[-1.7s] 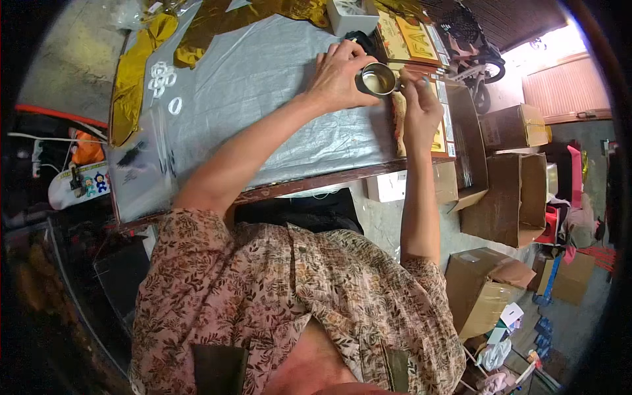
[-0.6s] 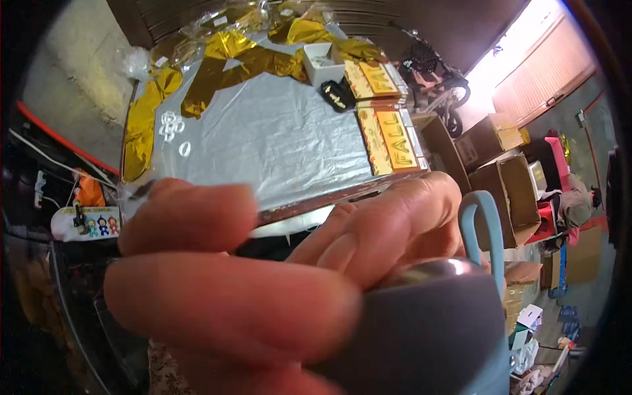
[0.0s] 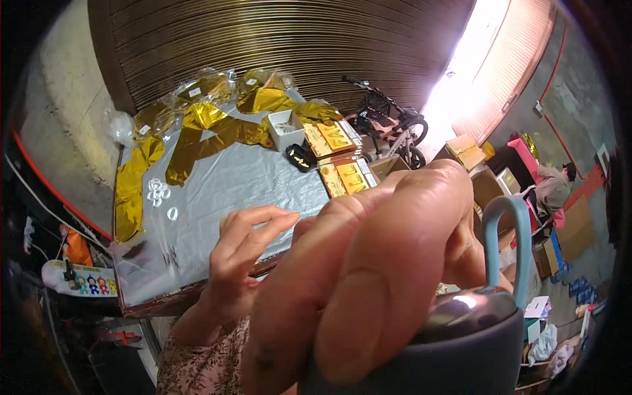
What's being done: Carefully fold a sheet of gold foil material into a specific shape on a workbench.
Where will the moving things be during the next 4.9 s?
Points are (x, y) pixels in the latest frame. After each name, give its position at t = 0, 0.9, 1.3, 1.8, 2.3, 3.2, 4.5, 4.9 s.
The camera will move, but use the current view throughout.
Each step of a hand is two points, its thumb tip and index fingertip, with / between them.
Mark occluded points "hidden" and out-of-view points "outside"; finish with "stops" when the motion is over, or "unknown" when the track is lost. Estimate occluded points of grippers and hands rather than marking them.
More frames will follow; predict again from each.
grey-blue metal flask with loop strap: (439, 351) (430, 205) hidden hidden hidden hidden hidden hidden
gold foil letter A balloon: (212, 133) (212, 133) (212, 133) (212, 133) (204, 149) (230, 130) hidden (186, 190)
left hand: (300, 267)/(289, 217) (310, 267)/(319, 234) (311, 270)/(314, 236) (324, 270)/(319, 236) (245, 150)/(248, 149) (234, 125)/(232, 134) unknown
right hand: (408, 272)/(348, 337) (431, 207)/(428, 205) (379, 235)/(386, 224) (378, 234)/(377, 224) (425, 179)/(423, 171) (251, 137)/(245, 129) (219, 146)/(227, 141) (250, 123)/(237, 159)

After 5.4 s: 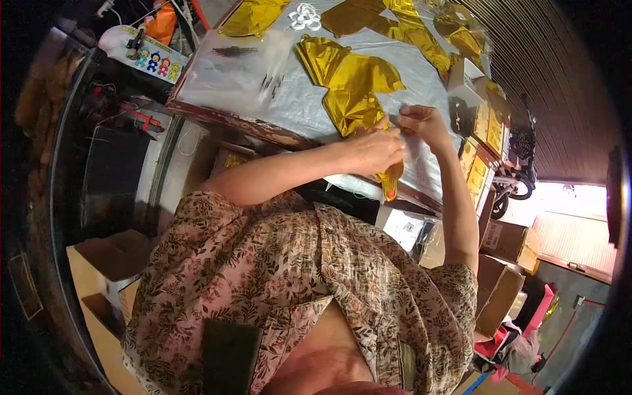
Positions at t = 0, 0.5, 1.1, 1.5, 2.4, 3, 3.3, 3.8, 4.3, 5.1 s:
gold foil letter A balloon: (354, 94) (358, 102) (392, 77) (377, 78) (368, 77) stops
gold foil letter L balloon: (255, 15) (255, 15) (255, 15) (255, 15) (278, 13) (274, 16) (272, 28) (263, 25) (266, 25) (263, 20)
left hand: (400, 160)/(395, 151) (370, 91)/(366, 71) (328, 111)/(329, 110) (329, 97)/(332, 84) (261, 26)/(259, 22) (258, 31)/(256, 29) (261, 10)/(259, 13) outside (243, 33)/(246, 28) outside
right hand: (397, 118)/(401, 115) (379, 123)/(388, 120) (437, 119)/(440, 120) (430, 101)/(436, 81) (350, 54)/(344, 32) (284, 22)/(271, 16) (285, 24)/(277, 15) (270, 17)/(271, 12) (266, 2)/(285, 8) outside/(286, 3)

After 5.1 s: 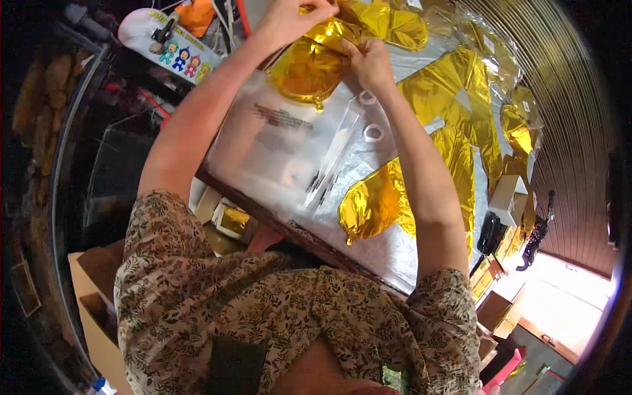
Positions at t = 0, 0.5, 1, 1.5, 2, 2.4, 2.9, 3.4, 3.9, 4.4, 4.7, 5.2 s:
gold foil letter L balloon: (321, 54) (406, 19) (420, 104) (415, 225) (410, 192) (406, 187) (401, 192) stops
left hand: (333, 9)/(329, 11) (373, 38)/(368, 26) (423, 70)/(419, 86) (423, 181)/(421, 179) (400, 177)/(393, 150) (359, 186)/(354, 159) (352, 197)/(348, 182) (350, 199)/(347, 187) (348, 200)/(346, 187) (353, 202)/(350, 191) (368, 215)/(365, 205) (349, 202)/(345, 191)
right hand: (339, 41)/(359, 55) (469, 4)/(461, 7) unknown

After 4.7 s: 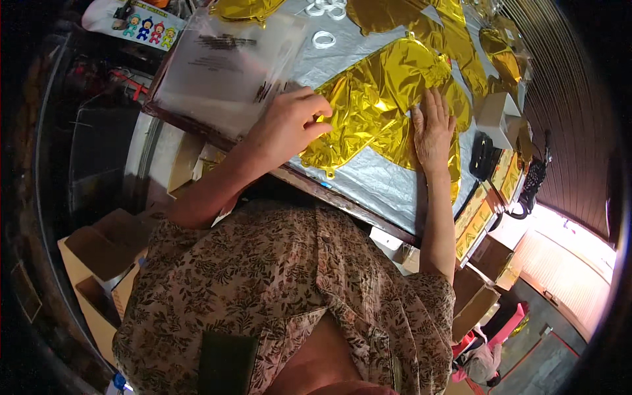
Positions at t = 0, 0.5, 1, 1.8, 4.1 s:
gold foil letter L balloon: (365, 99) (363, 100) (380, 90) stops
gold foil letter L balloon: (527, 145) (527, 145) (527, 145) (517, 124) hidden
left hand: (328, 126)/(323, 115) (306, 116)/(299, 105) (313, 97)/(307, 87) (518, 153)/(516, 151) unknown
right hand: (415, 109)/(427, 91) (415, 110)/(426, 91) (412, 110)/(428, 92) (482, 242)/(491, 231) (548, 127)/(512, 97)

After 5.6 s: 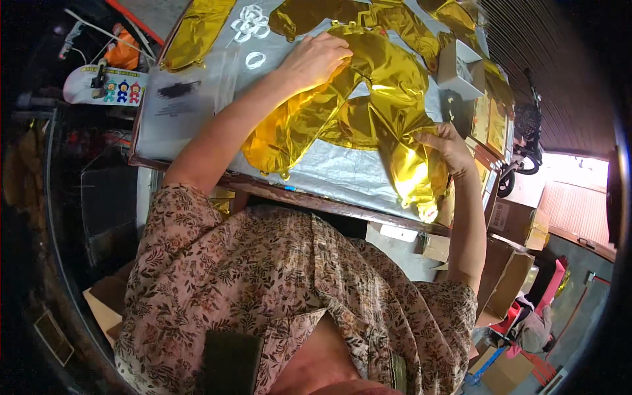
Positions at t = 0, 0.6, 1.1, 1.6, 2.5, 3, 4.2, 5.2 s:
gold foil letter A balloon: (355, 123) (348, 128) (350, 128) (343, 126) (346, 121) (349, 122) (324, 132) (324, 129)
gold foil letter L balloon: (403, 128) (401, 129) (401, 131) (399, 132) (405, 135) (413, 144) (349, 129) (347, 119)
left hand: (339, 61)/(348, 53) (334, 63)/(343, 55) (381, 63)/(381, 57) (379, 64)/(384, 46) (378, 81)/(391, 52) (376, 88)/(400, 57) (364, 70)/(394, 56) (400, 52)/(400, 33)
right hand: (416, 136)/(414, 138) (424, 147)/(425, 154) (423, 149)/(423, 154) (429, 148)/(445, 136) (421, 153)/(429, 151) (434, 150)/(427, 136) (404, 104)/(395, 78) (397, 103)/(391, 77)

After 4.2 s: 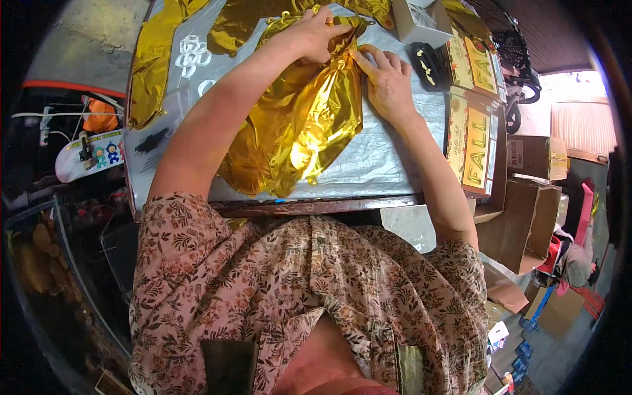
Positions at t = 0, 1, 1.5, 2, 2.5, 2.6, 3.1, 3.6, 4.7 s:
gold foil letter A balloon: (311, 123) (311, 119) (307, 131) (309, 138) (284, 121) (286, 121) (287, 111) (310, 130) (312, 132)
gold foil letter L balloon: (272, 128) (276, 120) (263, 133) (265, 142) (258, 128) (259, 127) (261, 119) (273, 141) (273, 143)
gold foil letter L balloon: (326, 118) (320, 109) (316, 121) (317, 132) (310, 99) (312, 99) (309, 94) (321, 118) (323, 123)
left hand: (321, 53)/(347, 27) (350, 21)/(343, 2) (342, 73)/(343, 51) (345, 95)/(341, 61) (341, 147)/(332, 144) (343, 148)/(338, 148) (352, 155)/(350, 152) (341, 64)/(349, 48) (339, 59)/(343, 44)
right hand: (373, 74)/(352, 51) (364, 76)/(348, 51) (354, 71)/(351, 48) (353, 80)/(355, 49) (351, 79)/(355, 48) (351, 79)/(355, 48) (344, 86)/(349, 49) (344, 88)/(350, 50) (356, 65)/(370, 31)

